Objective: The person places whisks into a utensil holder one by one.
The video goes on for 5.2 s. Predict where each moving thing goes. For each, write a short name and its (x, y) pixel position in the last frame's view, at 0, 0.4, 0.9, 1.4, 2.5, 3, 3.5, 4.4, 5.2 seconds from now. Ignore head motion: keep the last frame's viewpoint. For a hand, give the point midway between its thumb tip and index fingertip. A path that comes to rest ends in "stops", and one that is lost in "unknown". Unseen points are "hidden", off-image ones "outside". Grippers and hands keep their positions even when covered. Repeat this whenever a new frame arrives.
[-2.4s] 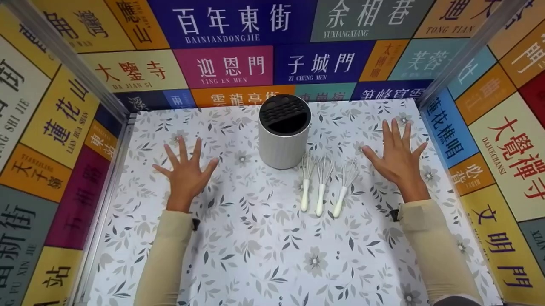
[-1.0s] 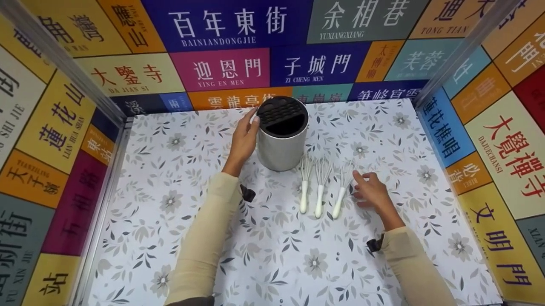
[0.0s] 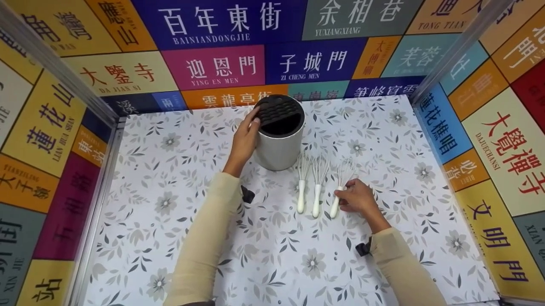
white wire whisk: (340, 188) (340, 186) (337, 181) (330, 173) (319, 134) (312, 123) (303, 113) (280, 96) (270, 109)
right hand: (344, 185) (344, 184) (342, 176) (336, 168) (323, 130) (316, 119) (307, 110) (284, 94) (275, 106)

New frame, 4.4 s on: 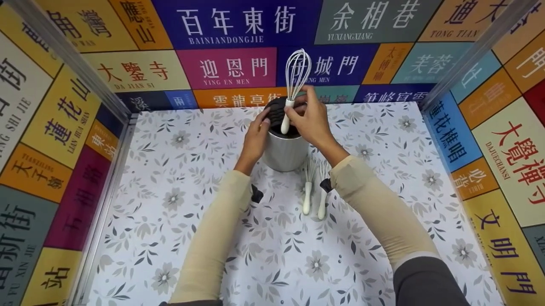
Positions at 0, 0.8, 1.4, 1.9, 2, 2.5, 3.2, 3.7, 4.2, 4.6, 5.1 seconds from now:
white wire whisk: (291, 98) (280, 110) (278, 112) (278, 113) (278, 114) (278, 117) (281, 119) stops
right hand: (295, 95) (285, 107) (284, 109) (282, 107) (281, 107) (280, 108) (279, 111) (284, 108) (311, 103) (329, 110) (336, 132)

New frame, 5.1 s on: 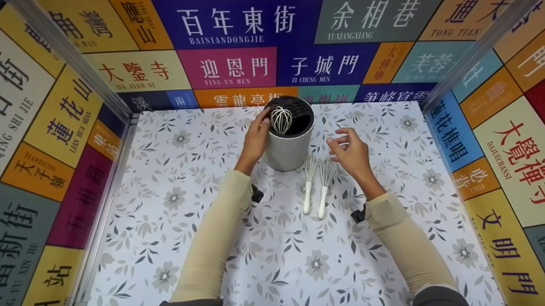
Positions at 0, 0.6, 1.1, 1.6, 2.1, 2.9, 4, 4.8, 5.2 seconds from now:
white wire whisk: (324, 189) (324, 189) (324, 189) (324, 189) (324, 191) (324, 189) (325, 173) (321, 144) (316, 121)
right hand: (335, 131) (326, 152) (331, 169) (332, 177) (330, 182) (330, 180) (330, 164) (327, 137) (321, 114)

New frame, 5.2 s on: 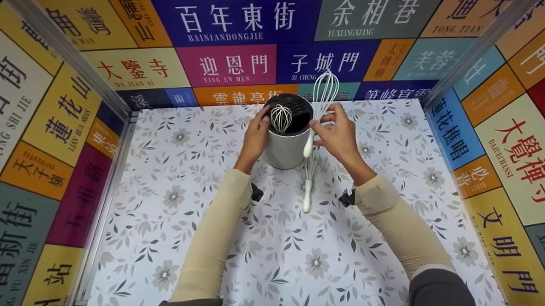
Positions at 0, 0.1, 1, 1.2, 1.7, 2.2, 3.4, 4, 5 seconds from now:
white wire whisk: (316, 120) (315, 116) (304, 92) (303, 96) (300, 108) (298, 106) (295, 114) stops
right hand: (321, 112) (321, 109) (310, 87) (309, 91) (306, 100) (304, 99) (300, 109) (321, 106) (323, 150)

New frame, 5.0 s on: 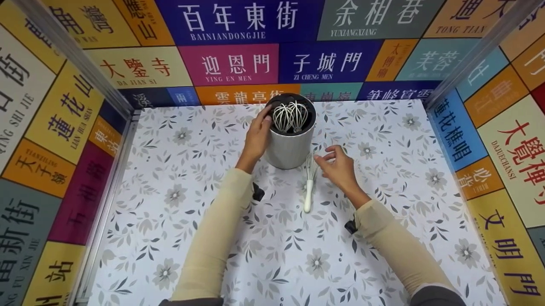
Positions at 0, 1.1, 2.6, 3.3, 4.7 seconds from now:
white wire whisk: (310, 182) (310, 182) (318, 164) (324, 130) (314, 98)
right hand: (325, 150) (314, 175) (322, 160) (329, 126) (319, 92)

